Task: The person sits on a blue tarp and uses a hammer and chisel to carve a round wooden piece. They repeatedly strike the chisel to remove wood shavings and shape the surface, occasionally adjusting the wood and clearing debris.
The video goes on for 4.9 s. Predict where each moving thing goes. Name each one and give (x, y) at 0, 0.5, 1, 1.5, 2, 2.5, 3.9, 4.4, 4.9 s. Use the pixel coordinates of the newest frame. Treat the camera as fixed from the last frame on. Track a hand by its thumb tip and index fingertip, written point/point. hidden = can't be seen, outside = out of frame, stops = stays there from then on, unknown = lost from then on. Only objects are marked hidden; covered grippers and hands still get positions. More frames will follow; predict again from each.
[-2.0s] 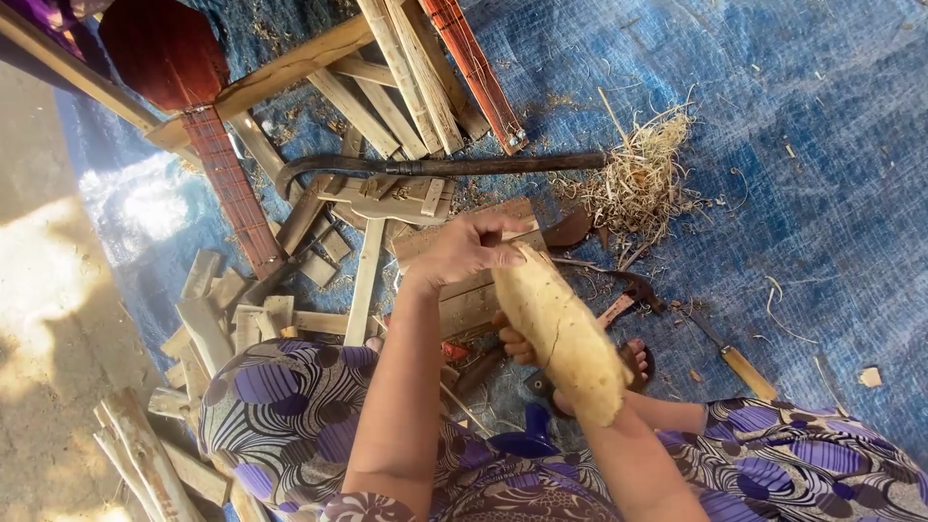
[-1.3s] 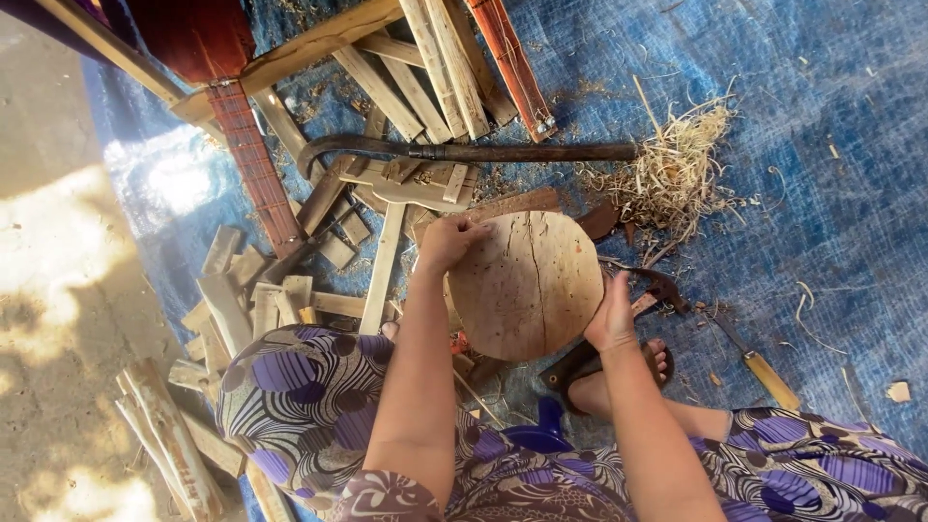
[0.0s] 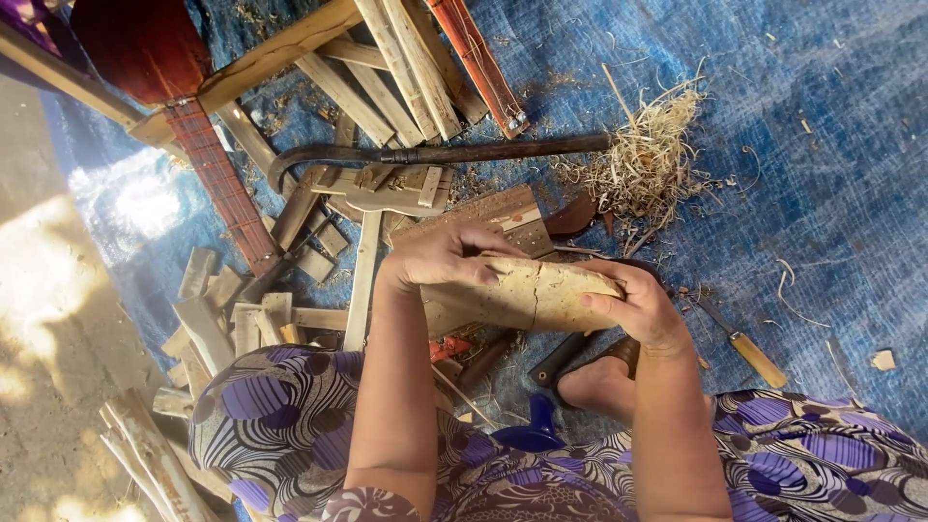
round cracked wooden board: (523, 296) (526, 308) (508, 307) (503, 279) (512, 272) (513, 275) (519, 289) (519, 289) (521, 282)
claw hammer with black grip: (592, 328) (592, 328) (592, 328) (592, 328) (592, 328) (599, 314) (449, 186) (449, 181) (453, 227)
left hand: (503, 284)/(519, 263) (502, 269)/(509, 261) (475, 248)/(472, 256) (459, 238)/(453, 247) (458, 234)/(446, 239) (478, 249)/(463, 241) (502, 264)/(484, 236) (501, 262)/(484, 235) (487, 265)/(476, 258)
right hand: (581, 308)/(579, 273) (572, 281)/(577, 254) (522, 234)/(526, 227) (507, 213)/(511, 207) (598, 243)/(608, 239) (599, 310)/(596, 305) (439, 209)/(454, 212) (436, 207)/(451, 203) (433, 253)/(446, 242)

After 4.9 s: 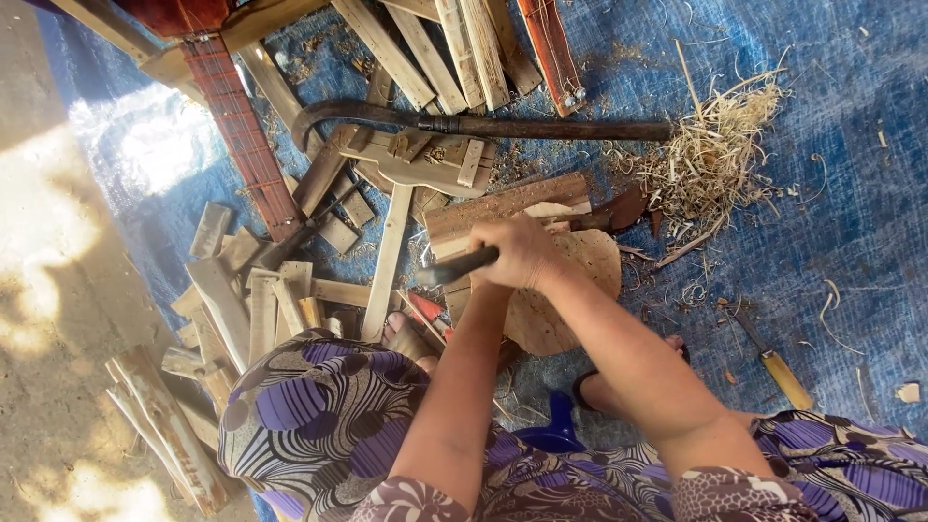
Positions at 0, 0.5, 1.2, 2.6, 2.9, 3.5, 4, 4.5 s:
claw hammer with black grip: (516, 245) (536, 179) (515, 155) (511, 274) (526, 276) (549, 213) (638, 241) (609, 362)
left hand: (519, 260)/(508, 253) (533, 264)/(511, 232) (537, 263)/(521, 216) (466, 244)/(479, 260) (533, 274)/(511, 224) (532, 272)/(513, 238) (535, 267)/(515, 218) (525, 259)/(513, 212)
right hand: (469, 251)/(484, 240) (478, 176)/(496, 169) (469, 145)/(491, 145) (461, 302)/(479, 304) (479, 283)/(489, 289) (500, 208)/(510, 207) (697, 200)/(662, 217) (604, 341)/(590, 343)

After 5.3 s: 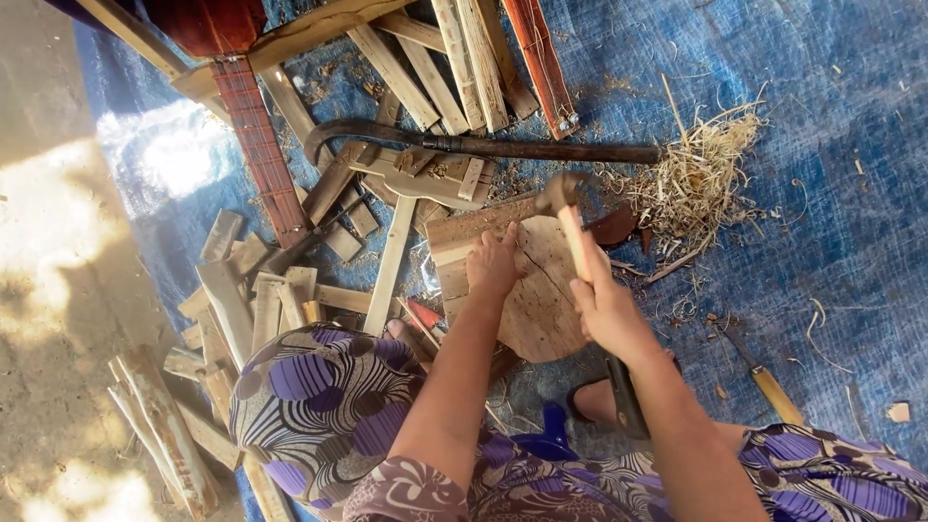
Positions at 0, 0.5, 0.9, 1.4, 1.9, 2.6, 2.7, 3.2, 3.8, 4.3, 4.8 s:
claw hammer with black grip: (596, 299) (596, 294) (591, 302) (593, 320) (582, 334) (584, 339) (572, 326) (572, 336) (578, 330) (584, 320) (641, 338)
left hand: (527, 273)/(510, 224) (529, 274)/(510, 227) (529, 275)/(509, 226) (526, 276)/(509, 226) (524, 274)/(510, 228) (526, 280)/(509, 227) (523, 280)/(498, 225) (512, 273)/(470, 233) (509, 273)/(461, 239) (503, 268)/(470, 254) (504, 266)/(470, 255)
right hand: (575, 281)/(585, 243) (574, 273)/(580, 230) (565, 285)/(568, 242) (575, 297)/(581, 253) (561, 318)/(566, 278) (570, 323)/(593, 291) (560, 319)/(570, 282) (558, 323)/(566, 281) (562, 311)/(568, 269) (566, 306)/(586, 273) (632, 334)/(654, 312)

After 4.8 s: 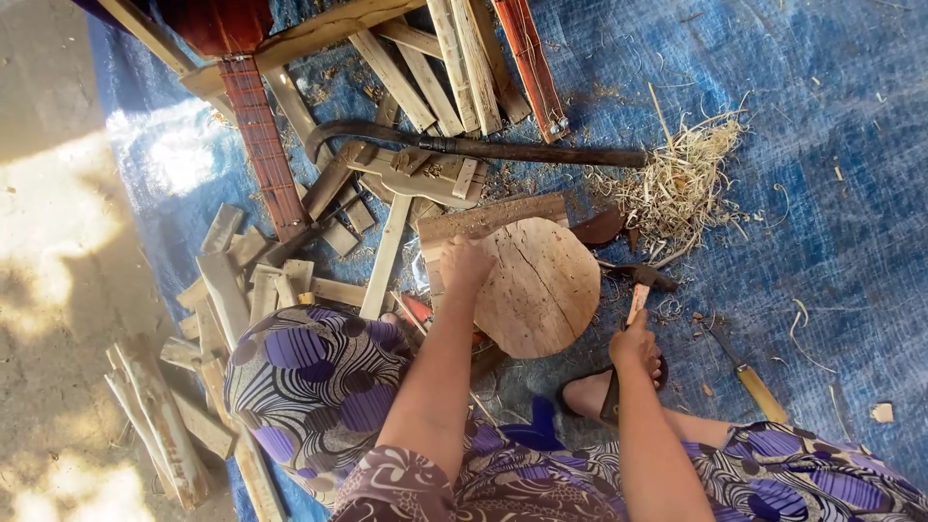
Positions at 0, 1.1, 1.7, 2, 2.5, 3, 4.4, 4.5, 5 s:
claw hammer with black grip: (631, 334) (600, 313) (597, 315) (610, 319) (597, 323) (563, 322) (662, 318) (671, 329) (671, 329)
left hand: (497, 260)/(464, 249) (485, 247)/(473, 248) (508, 260)/(476, 246) (509, 263)/(472, 246) (498, 248)/(472, 245) (498, 248)/(471, 246) (487, 248)/(474, 250) (488, 245)/(470, 248) (484, 229)/(476, 240)
right hand: (622, 329)/(644, 308) (596, 287)/(601, 291) (573, 326)/(601, 312) (593, 315)/(631, 313) (587, 316)/(589, 324) (557, 305)/(567, 314) (611, 298)/(617, 299) (591, 288)/(598, 295) (579, 296)/(587, 282)

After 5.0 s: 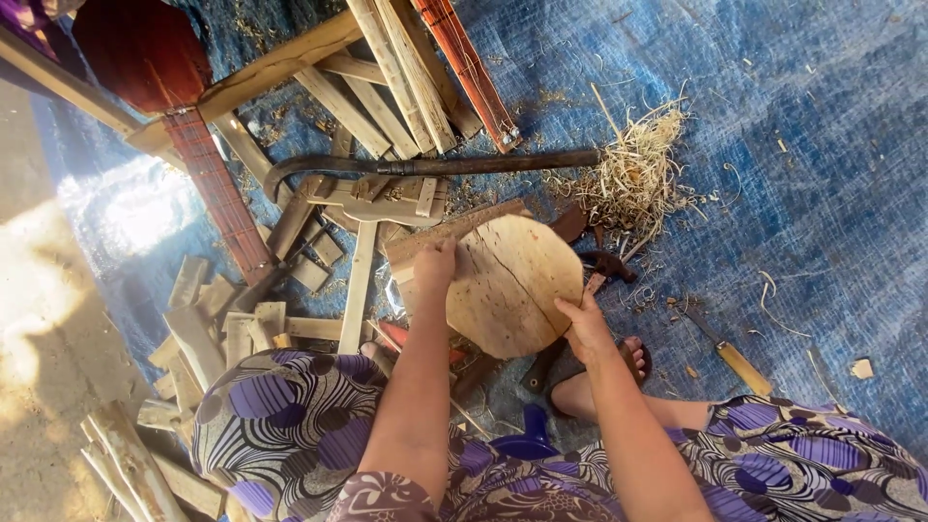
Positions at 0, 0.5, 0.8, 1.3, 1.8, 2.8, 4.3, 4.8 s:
round cracked wooden board: (512, 286) (516, 287) (533, 270) (590, 244) (593, 215) (609, 236) (586, 239) (579, 237)
narrow grey-brown wooden strip: hidden (436, 304) (456, 282) (513, 231) (536, 219) (565, 230) (573, 240) (553, 240)
left hand: (454, 242)/(448, 254) (368, 174)/(409, 205) (407, 158)/(439, 175) (502, 246)/(511, 236) (535, 220)/(535, 228) (548, 245)/(558, 252) (522, 230)/(535, 239) (527, 231)/(538, 235)
right hand: (552, 295)/(559, 280) (546, 347)/(537, 324) (563, 334)/(551, 317) (608, 304)/(595, 285) (531, 308)/(576, 270) (553, 296)/(568, 271) (582, 292)/(594, 268) (533, 297)/(554, 274)

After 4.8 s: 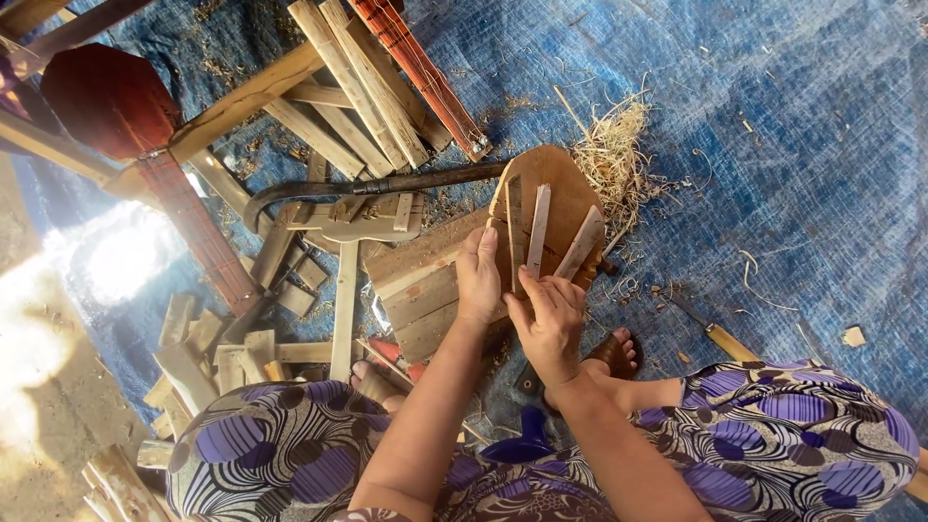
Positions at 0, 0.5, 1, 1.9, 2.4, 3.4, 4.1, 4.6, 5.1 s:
round cracked wooden board: (545, 229) (546, 232) (542, 234) (501, 274) (508, 272) (518, 266) (516, 261) (519, 261) (501, 274)
narrow grey-brown wooden strip: (516, 235) (519, 234) (517, 236) (454, 273) (460, 270) (469, 264) (465, 261) (465, 263) (458, 271)
left hand: (492, 229)/(506, 232) (491, 232)/(504, 232) (491, 231)/(502, 231) (447, 258)/(450, 267) (463, 256)/(452, 271) (475, 261)/(455, 272) (468, 264)/(445, 260) (465, 264)/(439, 261) (460, 266)/(435, 265)
right hand: (505, 294)/(520, 269) (507, 293)/(522, 272) (505, 293)/(520, 268) (447, 314)/(455, 295) (445, 308)/(463, 293) (470, 262)/(461, 244) (479, 263)/(459, 241) (484, 265)/(462, 242) (571, 254)/(581, 235)

